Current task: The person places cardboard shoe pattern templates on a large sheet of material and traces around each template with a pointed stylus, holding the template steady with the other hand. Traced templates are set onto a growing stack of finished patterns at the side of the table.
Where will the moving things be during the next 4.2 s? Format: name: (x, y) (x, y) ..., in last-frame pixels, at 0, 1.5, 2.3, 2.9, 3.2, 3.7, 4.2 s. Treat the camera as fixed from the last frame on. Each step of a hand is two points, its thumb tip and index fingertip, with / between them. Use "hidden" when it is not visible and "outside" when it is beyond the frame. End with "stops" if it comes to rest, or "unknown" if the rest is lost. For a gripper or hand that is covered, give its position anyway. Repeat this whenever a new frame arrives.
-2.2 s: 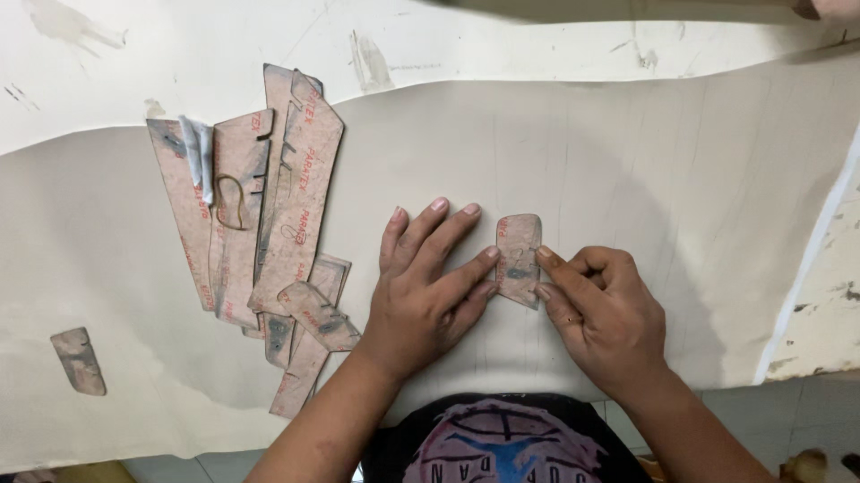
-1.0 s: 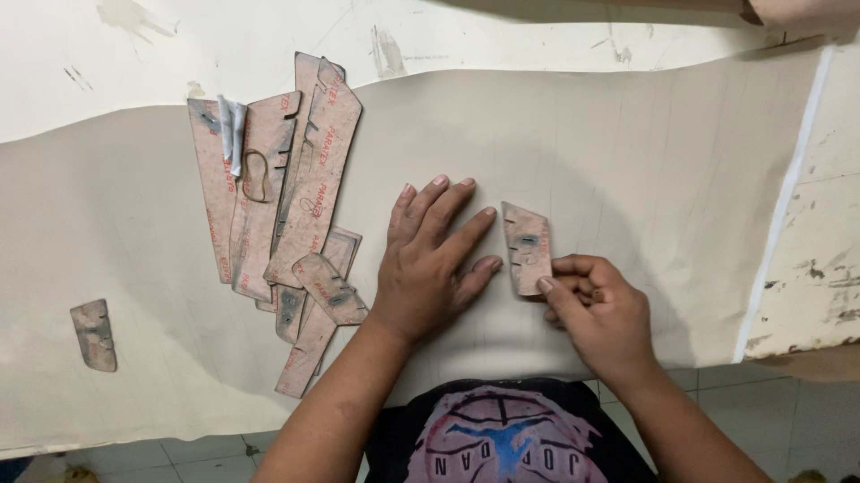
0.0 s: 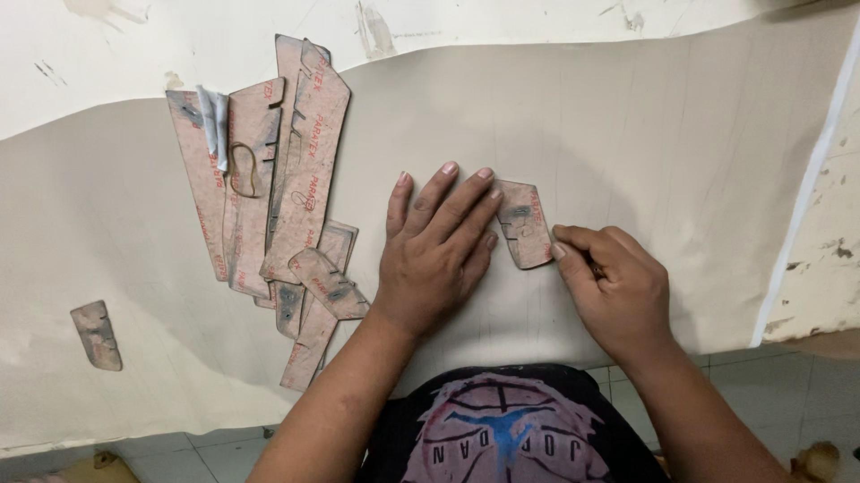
small notched cardboard template: (523, 224) (479, 166) (476, 136) (463, 127) (459, 125) stops
thin brass stylus: (593, 266) hidden hidden (531, 203) (523, 183) stops
left hand: (491, 235)/(496, 190) (428, 200)/(422, 168) (437, 174)/(425, 128) (456, 191)/(446, 130) (451, 188)/(447, 131) stops
right hand: (553, 251)/(558, 230) (538, 190)/(535, 164) (487, 193)/(503, 161) (495, 190)/(491, 148) (495, 184)/(488, 130) (496, 183)/(488, 124) (493, 181)/(489, 121)

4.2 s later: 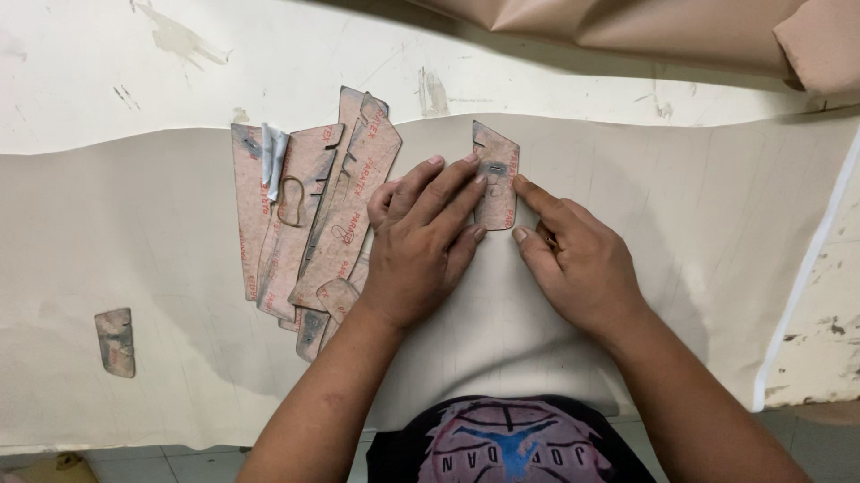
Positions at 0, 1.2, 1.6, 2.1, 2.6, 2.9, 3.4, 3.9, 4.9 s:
small notched cardboard template: (494, 176) (498, 171) (511, 163) stops
thin brass stylus: (551, 241) (557, 159) (506, 187) (509, 170) (508, 149) (524, 122) (525, 117) (558, 211) (557, 175)
left hand: (483, 231)/(482, 181) (497, 239)/(497, 192) (536, 271)/(532, 252) (536, 260)/(522, 188) (529, 252)/(516, 183) (534, 245)/(520, 198) (494, 211)/(516, 162) (497, 202)/(501, 188) (497, 196)/(494, 195)
right hand: (520, 233)/(521, 178) (550, 159)/(545, 153) (485, 207)/(492, 198) (494, 180)/(502, 172) (498, 155)/(506, 145) (504, 129)/(516, 124) (517, 119)/(530, 116) (542, 208)/(550, 203) (542, 172)/(549, 173)

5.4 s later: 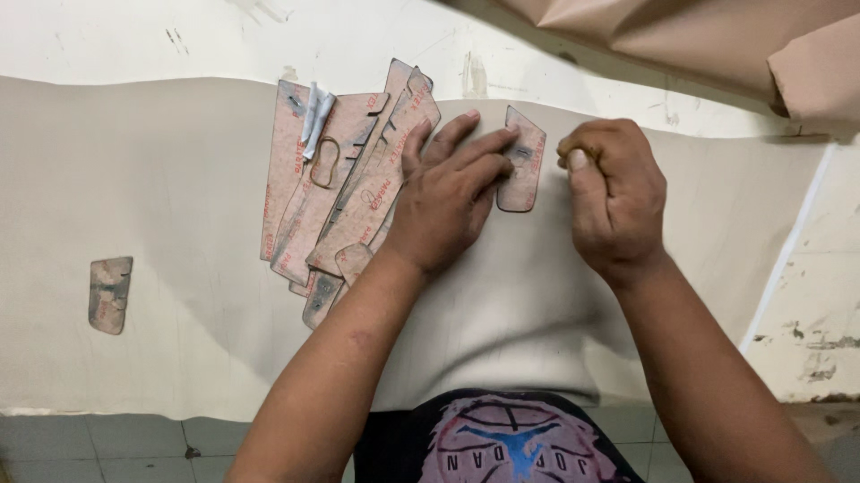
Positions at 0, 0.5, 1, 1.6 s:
small notched cardboard template: (520, 160) (558, 211) (639, 234) (640, 274)
left hand: (503, 177)/(509, 166) (486, 281)/(498, 236) (475, 294)/(479, 234) (476, 299)/(474, 241)
right hand: (571, 153)/(561, 149) (531, 246)/(551, 222) (632, 230)/(638, 233) (635, 294)/(641, 280)

